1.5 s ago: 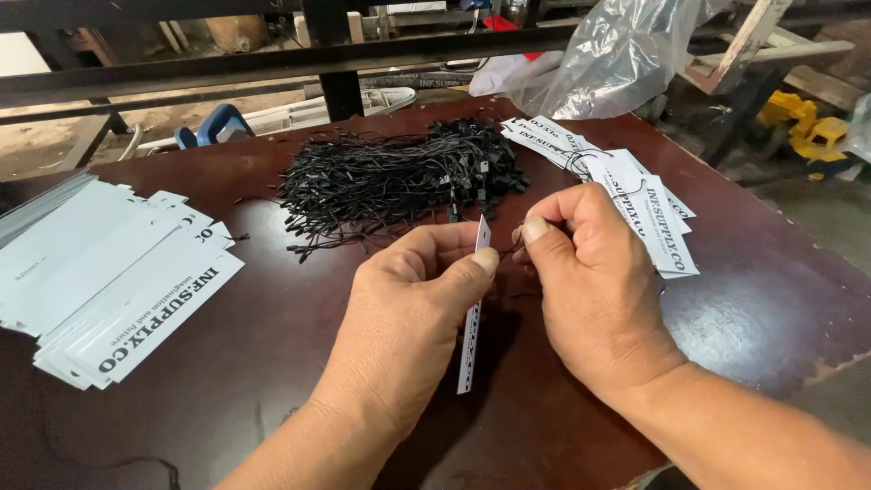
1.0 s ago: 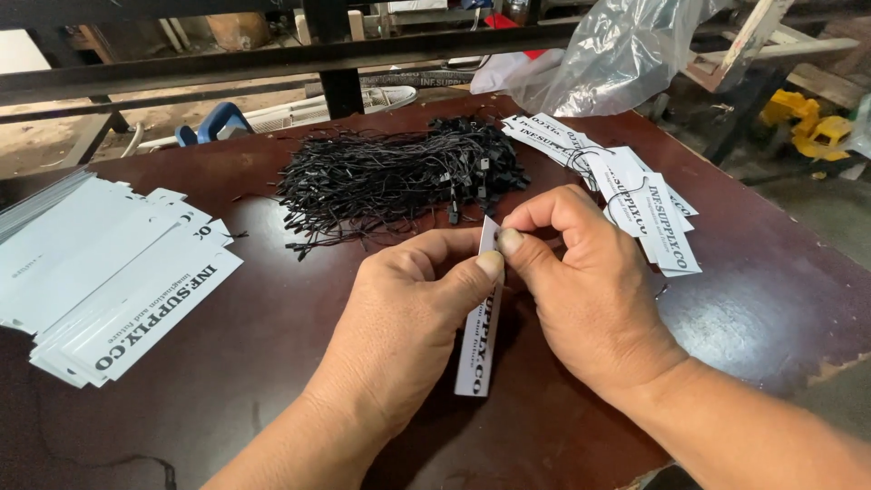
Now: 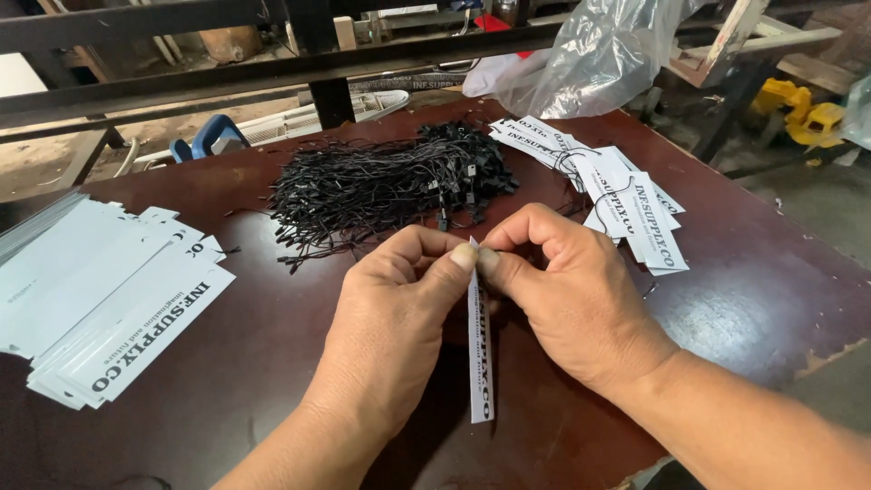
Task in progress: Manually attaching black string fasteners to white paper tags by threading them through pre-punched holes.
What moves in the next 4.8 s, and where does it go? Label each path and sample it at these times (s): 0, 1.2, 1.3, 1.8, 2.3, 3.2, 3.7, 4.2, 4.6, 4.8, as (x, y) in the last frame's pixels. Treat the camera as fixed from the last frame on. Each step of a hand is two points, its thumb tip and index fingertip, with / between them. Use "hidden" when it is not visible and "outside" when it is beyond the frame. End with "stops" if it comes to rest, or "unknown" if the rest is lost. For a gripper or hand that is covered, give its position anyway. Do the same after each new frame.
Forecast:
white paper tag: (479, 331) (506, 279) (514, 264) (535, 255) (531, 262) (639, 226) (649, 211) stops
black string fastener: (478, 249) (447, 225) (447, 216) (419, 199) (422, 228) (568, 229) (560, 240) stops
left hand: (471, 249)/(474, 272) (394, 242)/(382, 247) (380, 246)/(367, 249) (291, 222)/(299, 216) (282, 218)/(288, 222) (408, 263)/(413, 276) (409, 264)/(412, 278) (391, 255)/(401, 267) (400, 261)/(406, 275) (404, 260)/(407, 274)
right hand: (473, 252)/(482, 269) (512, 248)/(505, 265) (520, 232)/(508, 241) (544, 230)/(537, 185) (536, 237)/(541, 183) (640, 177)/(621, 151) (641, 169)/(631, 136) (496, 234)/(471, 219) (459, 256)/(474, 250) (458, 254)/(464, 243)

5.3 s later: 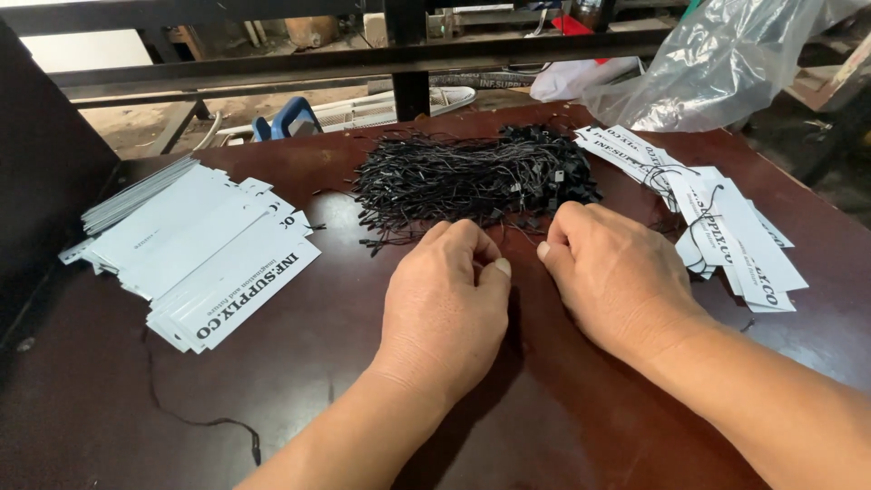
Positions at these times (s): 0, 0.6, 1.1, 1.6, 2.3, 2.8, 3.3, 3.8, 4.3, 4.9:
black string fastener: (521, 233) (593, 223) (671, 233) (681, 223) (653, 228) (680, 217) (673, 218) (590, 269) (569, 277) (564, 271)
left hand: (492, 264)/(490, 278) (574, 224)/(583, 222) (473, 163)/(480, 172) (464, 120)/(474, 125) (579, 235)/(603, 191) (547, 188)/(548, 191) (452, 144)/(465, 154) (559, 280)/(556, 282) (571, 286)/(558, 274) (542, 283)/(529, 250)
right hand: (551, 241)/(565, 265) (615, 230)/(621, 226) (700, 242)/(671, 234) (719, 238)/(695, 224) (681, 235)/(676, 220) (699, 229)/(698, 217) (699, 230)/(691, 219) (632, 255)/(618, 230) (594, 285)/(574, 263) (561, 297)/(575, 305)

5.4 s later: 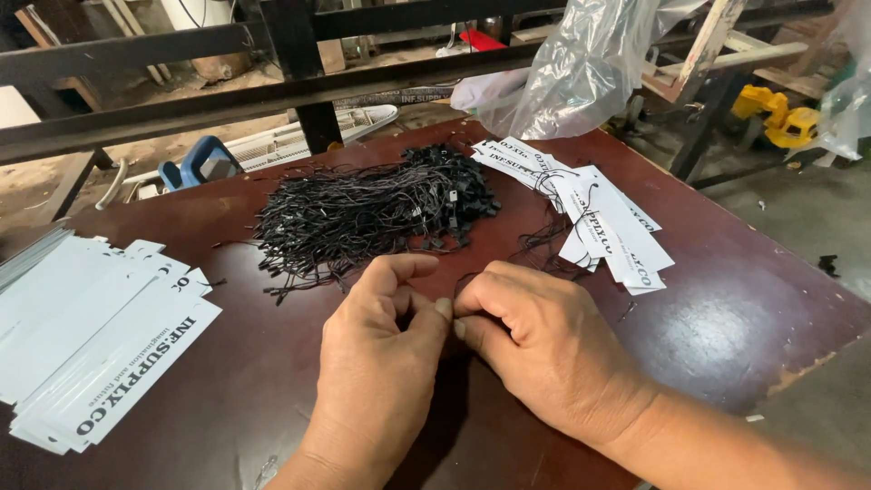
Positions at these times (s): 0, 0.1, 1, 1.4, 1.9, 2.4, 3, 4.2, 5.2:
white paper tag: (133, 367) (133, 367) (133, 367) (129, 348) (96, 344) (264, 278) (469, 306) (490, 360) (498, 355)
black string fastener: (456, 291) (457, 292) (465, 295) (462, 297) (465, 296) (464, 298) (479, 281) hidden hidden
left hand: (442, 306)/(440, 276) (441, 306)/(441, 275) (215, 317)/(150, 311) (140, 316)/(111, 344) (107, 278)/(101, 317) (243, 198)/(245, 182) (472, 322)/(491, 281) (459, 283)/(452, 293) (469, 292)/(456, 286)
right hand: (461, 321)/(469, 323) (461, 318)/(470, 323) (484, 284)/(493, 302) (485, 285)/(493, 305) (488, 282)/(496, 305) (482, 284)/(489, 302) (487, 278)/(495, 296) (485, 296)/(479, 313) (477, 297)/(468, 304)

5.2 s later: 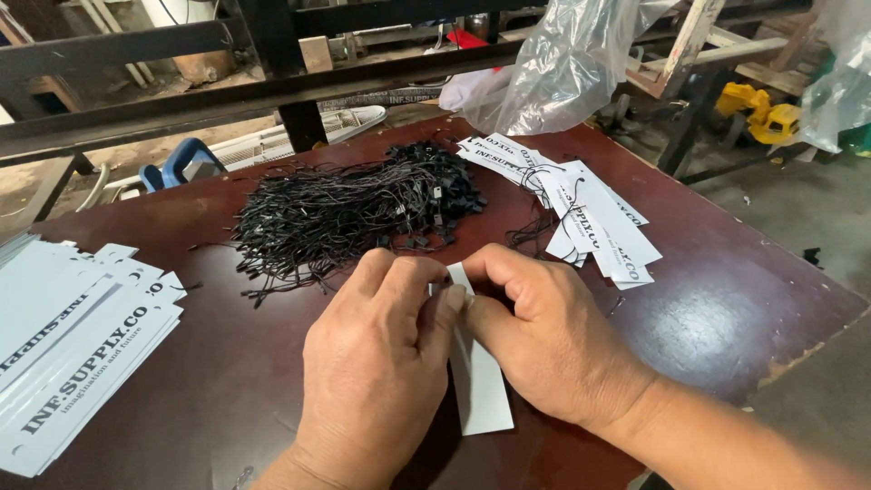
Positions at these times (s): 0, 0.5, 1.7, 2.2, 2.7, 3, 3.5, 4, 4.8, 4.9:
white paper tag: (478, 357) (453, 358) (492, 363) (447, 356) (458, 369) (477, 364) (486, 367) (480, 372) (490, 303) (491, 301)
black string fastener: hidden hidden (445, 288) (452, 290) (458, 291) (453, 287) hidden hidden (407, 236) (396, 236)
left hand: (451, 292)/(439, 285) (442, 280)/(444, 288) (433, 290)/(442, 298) (436, 278)/(448, 278) (439, 283)/(457, 304) (446, 291)/(459, 295) (445, 283)/(449, 308) (418, 295)/(430, 313) (259, 253)/(255, 248) (223, 243)/(207, 253)
right hand: (460, 296)/(452, 304) (454, 291)/(455, 304) (469, 286)/(454, 313) (448, 294)/(439, 294) (458, 274)/(469, 298) (467, 273)/(474, 293) (460, 270)/(466, 293) (454, 304)/(449, 306) (520, 242)/(515, 255) (528, 239)/(521, 241)

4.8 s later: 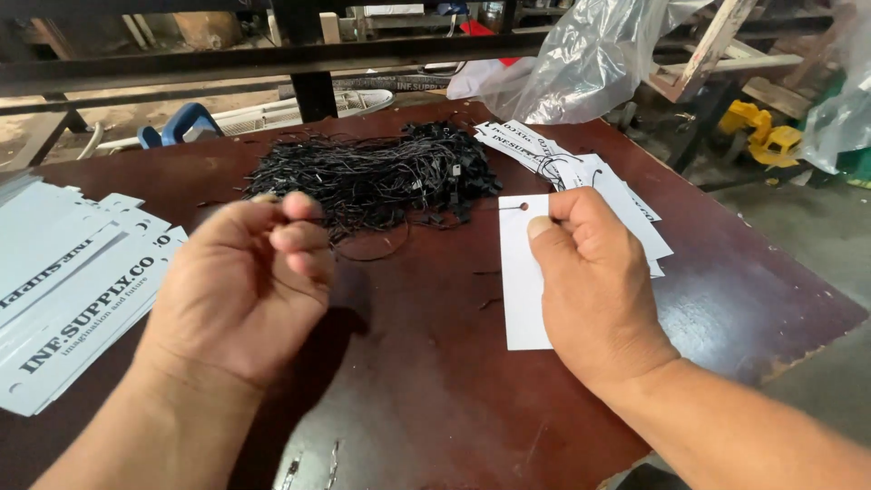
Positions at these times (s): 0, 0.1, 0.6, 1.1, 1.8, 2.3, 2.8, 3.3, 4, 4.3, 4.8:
white paper tag: (525, 272) (524, 271) (617, 206) (636, 226) stops
black string fastener: (429, 210) (414, 209) (542, 223) (568, 213) stops
black string fastener: hidden hidden hidden hidden hidden hidden hidden (436, 242) (444, 245) (447, 247) (453, 249)
left hand: (279, 214)/(277, 207) (245, 200)/(229, 208) (442, 265)/(443, 271) (437, 276)/(454, 263) (387, 261)/(399, 274) (389, 264)/(402, 275) (366, 249)/(382, 257) (383, 262)/(393, 262) (416, 220)/(392, 157) (437, 230)/(427, 169) (451, 272)/(427, 243)
right hand: (542, 224)/(535, 237) (550, 222)/(541, 225) (650, 171)/(639, 143) (670, 205)/(664, 174) (583, 248)/(562, 247) (575, 252)/(553, 243) (466, 246)/(450, 225) (472, 248)/(475, 234) (468, 245)/(457, 174) (467, 237)/(451, 188) (469, 249)/(473, 249)

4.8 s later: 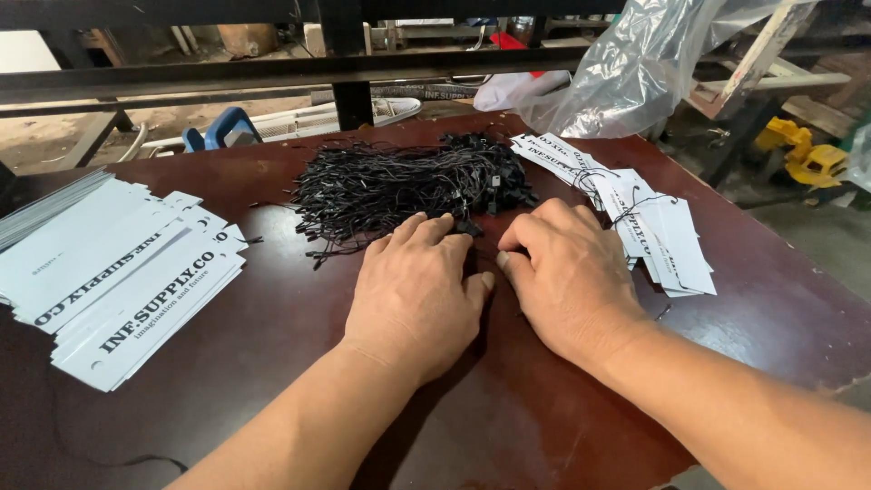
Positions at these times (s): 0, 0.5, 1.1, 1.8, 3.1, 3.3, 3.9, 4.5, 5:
black string fastener: (490, 255) (503, 252) (522, 258) (503, 256) (495, 254) stops
left hand: (488, 277)/(465, 248) (471, 268)/(502, 185) (491, 239)/(489, 249) (481, 213)/(479, 224) (496, 258)/(491, 263) (478, 265)/(492, 264) (486, 258)/(487, 238) (222, 273)/(179, 269) (206, 272)/(161, 268)
right hand: (506, 256)/(509, 255) (523, 241)/(533, 248) (559, 252)/(564, 233) (539, 217)/(517, 203) (496, 283)/(507, 298) (497, 275)/(501, 285) (503, 269)/(504, 278) (516, 262)/(511, 283) (516, 272)/(510, 292)

